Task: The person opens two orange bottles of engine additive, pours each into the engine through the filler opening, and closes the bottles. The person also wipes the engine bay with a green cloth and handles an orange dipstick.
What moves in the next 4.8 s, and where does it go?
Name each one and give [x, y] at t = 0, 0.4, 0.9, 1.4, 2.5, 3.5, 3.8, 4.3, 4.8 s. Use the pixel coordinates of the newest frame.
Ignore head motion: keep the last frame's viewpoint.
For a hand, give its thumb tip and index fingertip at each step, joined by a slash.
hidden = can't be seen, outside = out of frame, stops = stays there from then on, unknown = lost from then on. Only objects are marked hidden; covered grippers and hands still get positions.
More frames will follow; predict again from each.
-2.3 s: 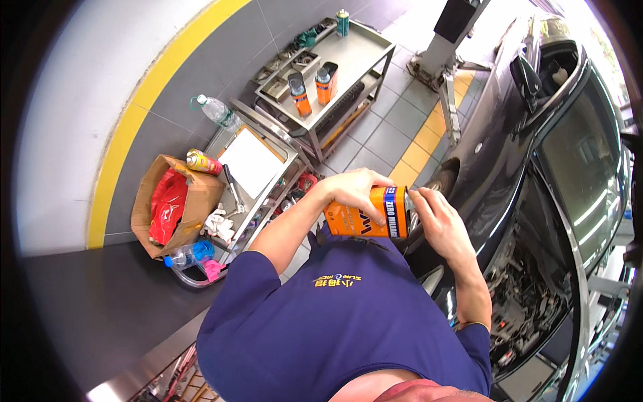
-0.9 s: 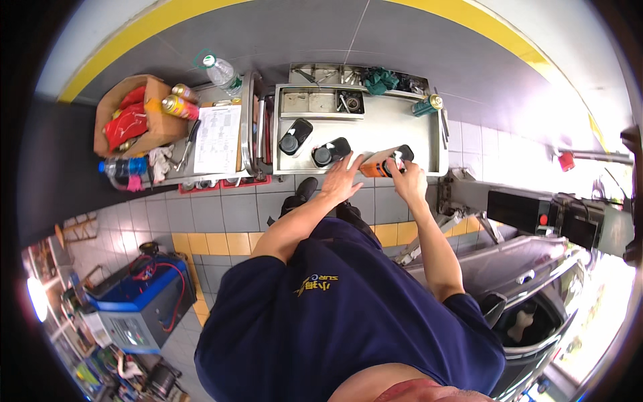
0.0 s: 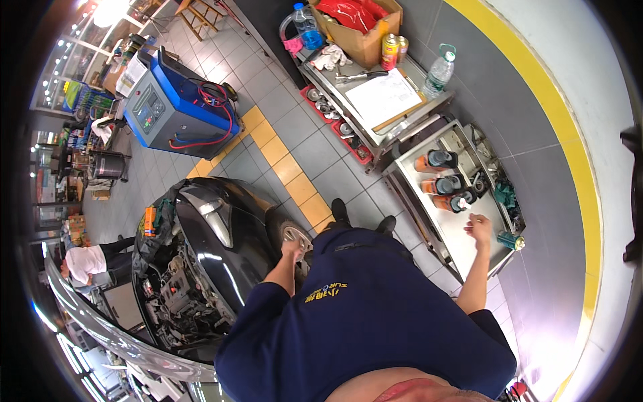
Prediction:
orange additive can: [151, 221] [151, 221] [151, 221] [151, 221] [151, 221] [155, 224] [160, 224] [130, 230] [107, 215]
black bottle cap: hidden hidden hidden hidden hidden hidden hidden [138, 232] [113, 216]
left hand: [300, 234]/[301, 246] [311, 229]/[310, 236] [293, 224]/[297, 226] [222, 229]/[226, 229] [203, 225]/[207, 224] [172, 203]/[177, 215] [171, 202]/[178, 208] [133, 219]/[139, 232] [121, 204]/[126, 220]
right hand: [471, 213]/[469, 217] [498, 161]/[496, 164] [339, 97]/[345, 100] [204, 160]/[201, 155] [170, 213]/[171, 210] [163, 223]/[152, 226] [167, 221]/[157, 224] [138, 218]/[130, 235] [108, 207]/[98, 226]

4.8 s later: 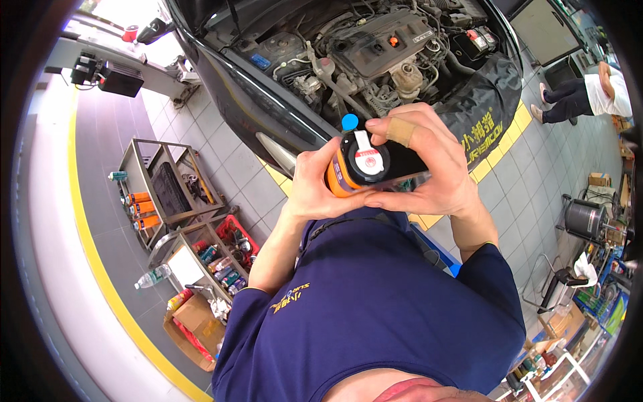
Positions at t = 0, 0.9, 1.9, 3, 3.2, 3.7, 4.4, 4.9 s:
orange additive can: [357, 169] [327, 222] [340, 245] [338, 235] [345, 236] [374, 242] [413, 224] [381, 226]
black bottle cap: [369, 163] [326, 190] hidden [402, 197] [403, 197] [392, 207] [435, 197] [422, 217]
left hand: [375, 192]/[355, 153] [297, 236]/[337, 160] [348, 260]/[367, 209] [387, 227]/[379, 195] [400, 228]/[387, 191] [369, 228]/[385, 185] [392, 202]/[406, 174] [386, 219]/[399, 209]
right hand: [371, 191]/[374, 126] [350, 277]/[285, 167] [345, 281]/[337, 240] [408, 235]/[412, 212] [410, 236]/[418, 210] [406, 236]/[425, 213] [429, 220]/[449, 174] [430, 236]/[437, 239]

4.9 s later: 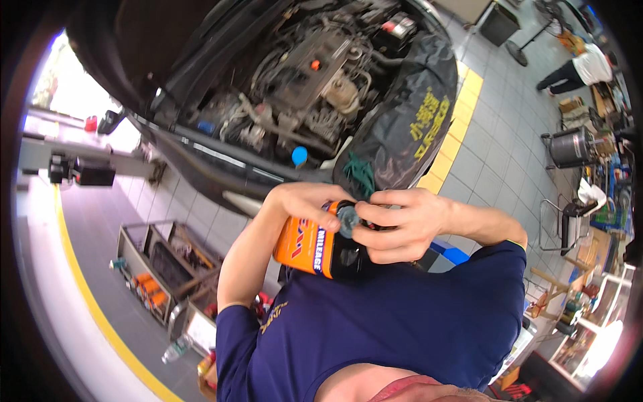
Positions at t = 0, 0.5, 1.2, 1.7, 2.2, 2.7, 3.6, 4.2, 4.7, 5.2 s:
orange additive can: [320, 243] [323, 255] [324, 216] [320, 194] [317, 197] [331, 213] [330, 214] [336, 200] [319, 188] [321, 180]
black bottle cap: [360, 222] hidden hidden hidden hidden hidden hidden hidden [396, 143] [396, 143]
left hand: [333, 235]/[353, 220] [329, 250]/[359, 225] [325, 227]/[312, 193] [329, 205]/[307, 175] [332, 201]/[308, 177] [345, 230]/[328, 187] [346, 228]/[327, 192] [340, 217]/[316, 183] [327, 206]/[292, 176] [327, 193]/[290, 167]
right hand: [374, 237]/[383, 237] [415, 194]/[420, 205] [391, 137]/[396, 138] [385, 136]/[390, 138] [320, 190]/[317, 175] [335, 216]/[342, 201] [326, 208]/[358, 195] [366, 157]/[385, 157] [400, 136]/[400, 140] [399, 140]/[401, 144]

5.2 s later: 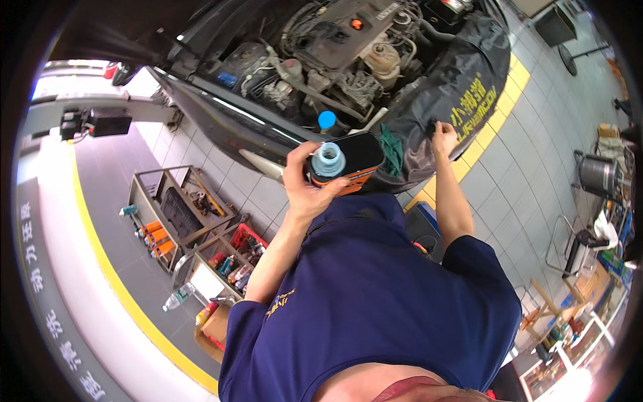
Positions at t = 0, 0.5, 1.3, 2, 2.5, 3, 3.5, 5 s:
orange additive can: [347, 165] [343, 174] [332, 176] [326, 189] [330, 170] [337, 77] [343, 48] [351, 51]
left hand: [350, 181]/[313, 144] [348, 186]/[310, 151] [315, 189]/[295, 152] [282, 166]/[288, 153] [286, 177]/[286, 157] [292, 114]/[282, 112] [294, 121]/[287, 113] [295, 125]/[288, 114]
right hand: [437, 121]/[437, 125] [438, 118]/[443, 120] [338, 197]/[333, 136] [337, 221]/[320, 151] [333, 186]/[328, 132] [337, 57]/[336, 46] [335, 32]/[337, 29] [335, 34]/[340, 35]

